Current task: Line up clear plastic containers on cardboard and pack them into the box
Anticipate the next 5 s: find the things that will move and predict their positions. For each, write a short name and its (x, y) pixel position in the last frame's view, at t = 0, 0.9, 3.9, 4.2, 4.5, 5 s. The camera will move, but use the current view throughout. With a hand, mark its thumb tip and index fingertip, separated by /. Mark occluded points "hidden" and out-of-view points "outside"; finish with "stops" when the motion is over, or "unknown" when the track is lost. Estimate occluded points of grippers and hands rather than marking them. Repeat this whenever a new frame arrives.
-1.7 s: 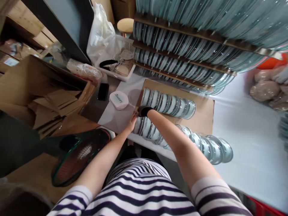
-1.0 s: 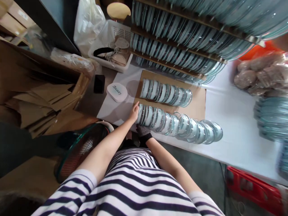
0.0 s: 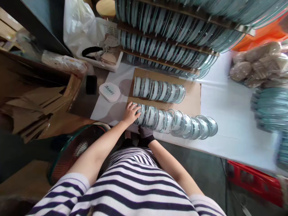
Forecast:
long row of clear round containers: (173, 122) (172, 123) (175, 123) (172, 122) (167, 121) (170, 122)
left hand: (139, 113)/(140, 108) (147, 121)/(148, 111) (143, 119)/(147, 109) (144, 119)/(147, 108) (166, 132)/(169, 117) (165, 131)/(168, 118)
right hand: (138, 130)/(138, 129) (148, 131)/(147, 130) (131, 130)/(133, 127) (151, 127)/(150, 129) (182, 127)/(180, 125) (169, 114)/(166, 113)

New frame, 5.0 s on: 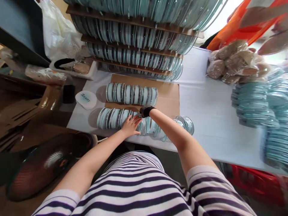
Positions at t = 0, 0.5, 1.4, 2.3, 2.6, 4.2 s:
long row of clear round containers: (144, 124) (144, 124) (144, 122) (144, 122) (143, 121) (140, 120)
left hand: (140, 133)/(142, 120) (139, 131)/(143, 120) (151, 128)/(152, 116) (149, 128)/(151, 116) (160, 132)/(162, 118) (160, 130)/(161, 120)
right hand: (143, 116)/(142, 115) (141, 138)/(141, 137) (152, 115)/(152, 112) (147, 138)/(147, 137) (164, 120)/(165, 119) (154, 140)/(153, 136)

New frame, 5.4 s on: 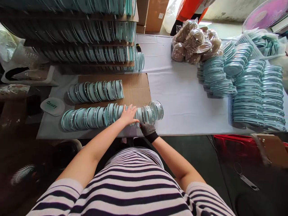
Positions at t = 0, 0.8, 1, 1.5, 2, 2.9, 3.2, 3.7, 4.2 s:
long row of clear round containers: (113, 115) (111, 116) (109, 115) (109, 116) (113, 114) (112, 114) (112, 114) (138, 111) (110, 113)
left hand: (138, 120)/(138, 110) (148, 123)/(147, 108) (148, 121)/(148, 109) (148, 121)/(146, 109) (147, 121)/(146, 109) (156, 116)/(156, 105) (156, 115)/(156, 102) (157, 115)/(157, 107) (157, 116)/(158, 108)
right hand: (141, 125)/(140, 125) (154, 108)/(153, 108) unknown

